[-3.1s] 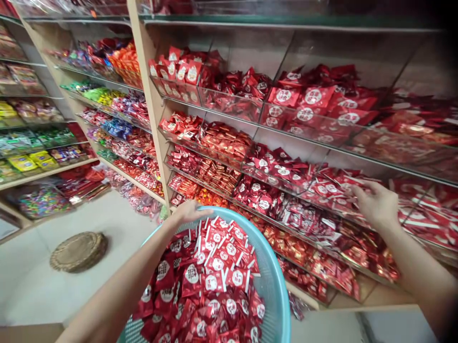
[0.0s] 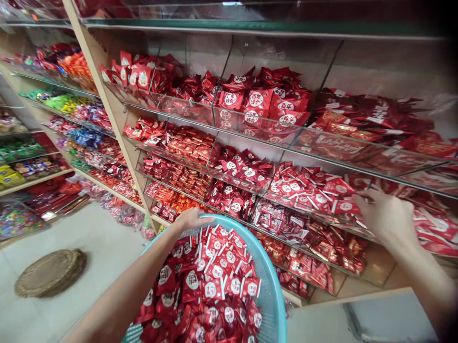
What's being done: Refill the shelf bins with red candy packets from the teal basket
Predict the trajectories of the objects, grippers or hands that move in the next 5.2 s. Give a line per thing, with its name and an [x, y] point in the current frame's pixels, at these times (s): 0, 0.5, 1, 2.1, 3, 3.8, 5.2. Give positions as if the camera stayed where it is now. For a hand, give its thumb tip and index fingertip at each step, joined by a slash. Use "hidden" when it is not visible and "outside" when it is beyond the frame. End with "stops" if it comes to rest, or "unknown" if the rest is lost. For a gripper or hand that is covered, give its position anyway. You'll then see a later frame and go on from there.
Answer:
teal plastic basket: [206, 286] [201, 278] [192, 278] [209, 247] [212, 269] [208, 275] [218, 267]
small bunch of red candy packets: hidden [239, 245] [226, 250] hidden hidden hidden hidden
left hand: [213, 219]/[202, 223] [207, 214]/[196, 219] [199, 215]/[189, 218] [220, 210]/[209, 214] [224, 211]/[213, 214] [220, 214]/[211, 216] [233, 212]/[221, 213]

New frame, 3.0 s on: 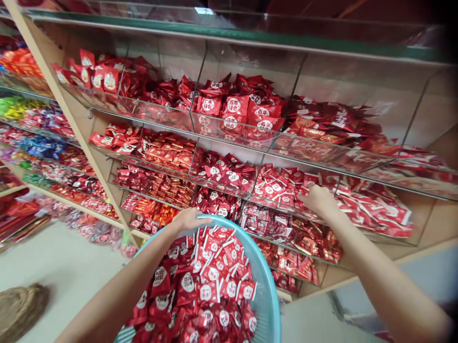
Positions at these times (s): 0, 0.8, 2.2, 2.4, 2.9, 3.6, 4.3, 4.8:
teal plastic basket: [200, 286] [197, 294] [207, 283] [208, 284] [209, 289] [207, 274] [210, 276] [209, 284]
red candy packet with white logo: hidden hidden hidden hidden hidden hidden [269, 189] [269, 212]
left hand: [210, 221]/[199, 224] [206, 224]/[197, 227] [219, 221]/[207, 223] [220, 220]/[208, 223] [223, 223]/[212, 221] [222, 224]/[210, 227] stops

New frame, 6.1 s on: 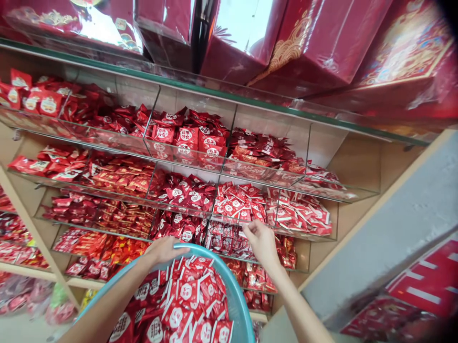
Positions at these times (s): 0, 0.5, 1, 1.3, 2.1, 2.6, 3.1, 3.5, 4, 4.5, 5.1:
teal plastic basket: [172, 301] [167, 294] [164, 331] [165, 333] [164, 320] outside [160, 342] outside outside outside outside
handful of red candy packets: hidden hidden hidden hidden [243, 204] [234, 234] [186, 270] [184, 275] [191, 271] [177, 277] [171, 279]
left hand: [189, 249]/[178, 253] [184, 248]/[173, 253] [181, 250]/[171, 253] [182, 251]/[171, 253] [181, 251]/[171, 254] [177, 252]/[165, 255] [178, 247]/[169, 255] [174, 248]/[166, 254] [172, 245]/[163, 257] unknown
right hand: [244, 224]/[248, 233] [230, 195]/[236, 185] [234, 195]/[232, 189] [234, 195]/[233, 192] [244, 194]/[244, 195] [237, 227]/[236, 223] [188, 258]/[187, 265] [191, 264]/[199, 277] [190, 259]/[200, 270] [161, 267]/[171, 268] [168, 275]/[165, 267]

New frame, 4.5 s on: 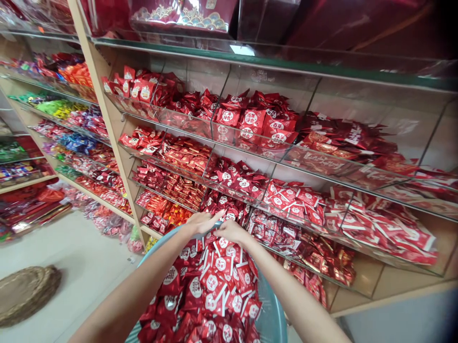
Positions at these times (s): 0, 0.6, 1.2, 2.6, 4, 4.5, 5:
teal plastic basket: [205, 290] [204, 291] [207, 269] [205, 279] [200, 279] [211, 274] [209, 264]
right hand: [213, 233]/[221, 237] [220, 241]/[217, 234] [256, 209]/[253, 202] [292, 197]/[286, 188] [261, 245]/[256, 232] unknown

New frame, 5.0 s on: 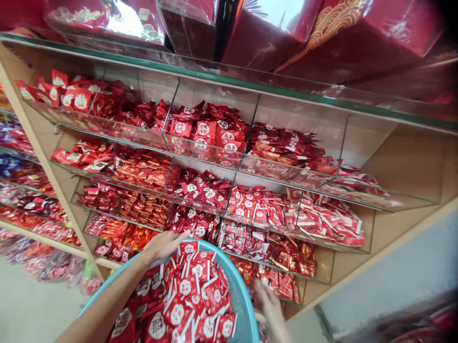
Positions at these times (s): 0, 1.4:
teal plastic basket: [173, 297] [170, 312]
right hand: [261, 279]/[256, 274] [283, 209]/[283, 194]

